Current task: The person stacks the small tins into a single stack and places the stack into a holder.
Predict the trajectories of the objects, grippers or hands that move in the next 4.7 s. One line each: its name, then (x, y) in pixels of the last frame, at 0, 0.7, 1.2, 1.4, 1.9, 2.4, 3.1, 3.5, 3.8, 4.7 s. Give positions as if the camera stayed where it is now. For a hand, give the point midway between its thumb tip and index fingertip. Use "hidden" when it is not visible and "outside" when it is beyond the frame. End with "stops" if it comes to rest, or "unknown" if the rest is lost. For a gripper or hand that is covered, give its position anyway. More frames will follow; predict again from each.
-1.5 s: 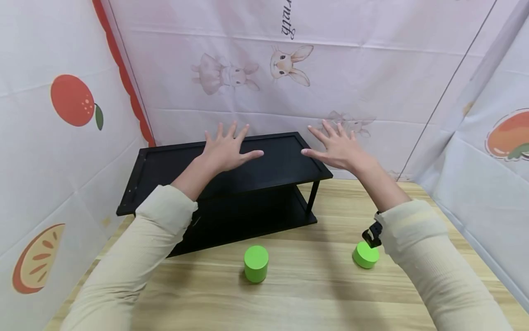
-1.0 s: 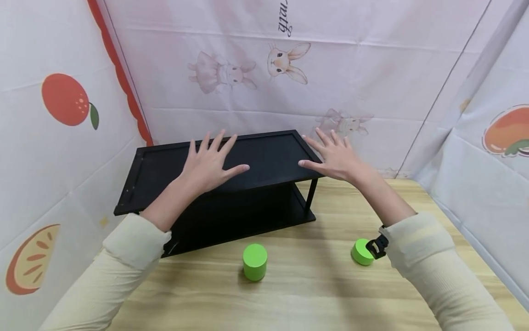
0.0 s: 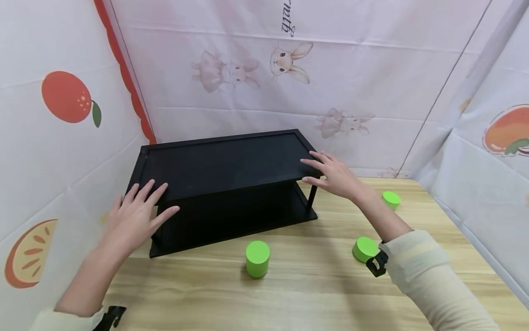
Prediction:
left hand: (170, 196) (168, 194) (168, 193) (168, 193) (170, 191) (171, 191) (170, 187) (168, 185) (169, 183) (173, 180)

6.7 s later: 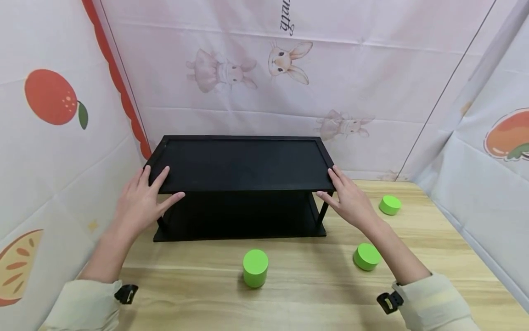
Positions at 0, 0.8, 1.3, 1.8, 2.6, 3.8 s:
black two-tier shelf: (241, 187) (241, 185) (242, 185) (244, 183) (246, 180) (250, 178)

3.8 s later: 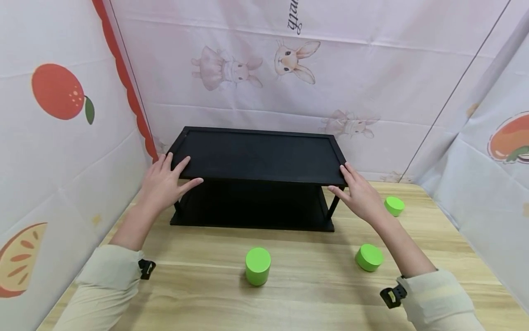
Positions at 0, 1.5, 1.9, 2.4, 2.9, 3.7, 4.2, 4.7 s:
black two-tier shelf: (255, 178) (261, 180) (263, 180) (263, 179) (265, 179) stops

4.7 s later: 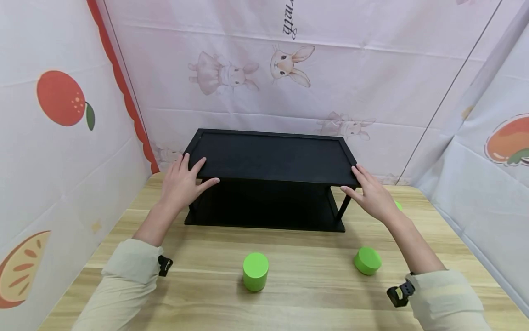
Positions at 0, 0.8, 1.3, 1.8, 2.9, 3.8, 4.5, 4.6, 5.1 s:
right hand: (343, 177) (371, 194) (378, 220) (375, 238) (369, 257) (365, 256) stops

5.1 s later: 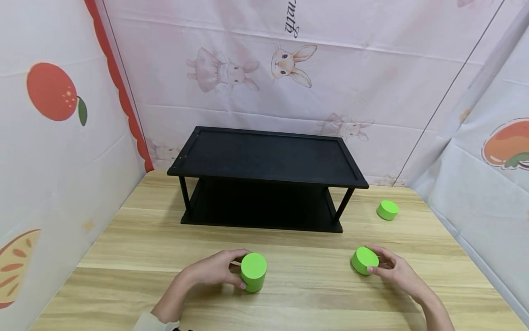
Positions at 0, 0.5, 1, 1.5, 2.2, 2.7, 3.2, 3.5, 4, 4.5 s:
small round green tin: (365, 261) (364, 260) (362, 258) (361, 257) (356, 255) (351, 254) (345, 252) (343, 251) (340, 251) (336, 251)
right hand: (362, 256) (362, 256) (360, 254) (359, 252) (353, 249) (348, 249) (344, 248) (341, 247) (338, 247) (332, 247)

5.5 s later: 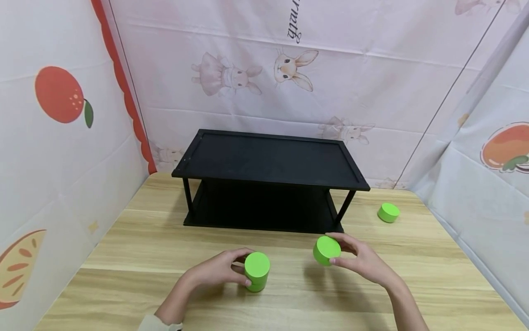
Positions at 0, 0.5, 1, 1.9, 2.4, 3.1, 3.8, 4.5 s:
small round green tin: (327, 251) (321, 250) (317, 250) (309, 250) (304, 250) (297, 250) (291, 252) (287, 252)
right hand: (324, 247) (318, 247) (314, 246) (306, 247) (300, 247) (293, 248) (287, 249) (283, 249)

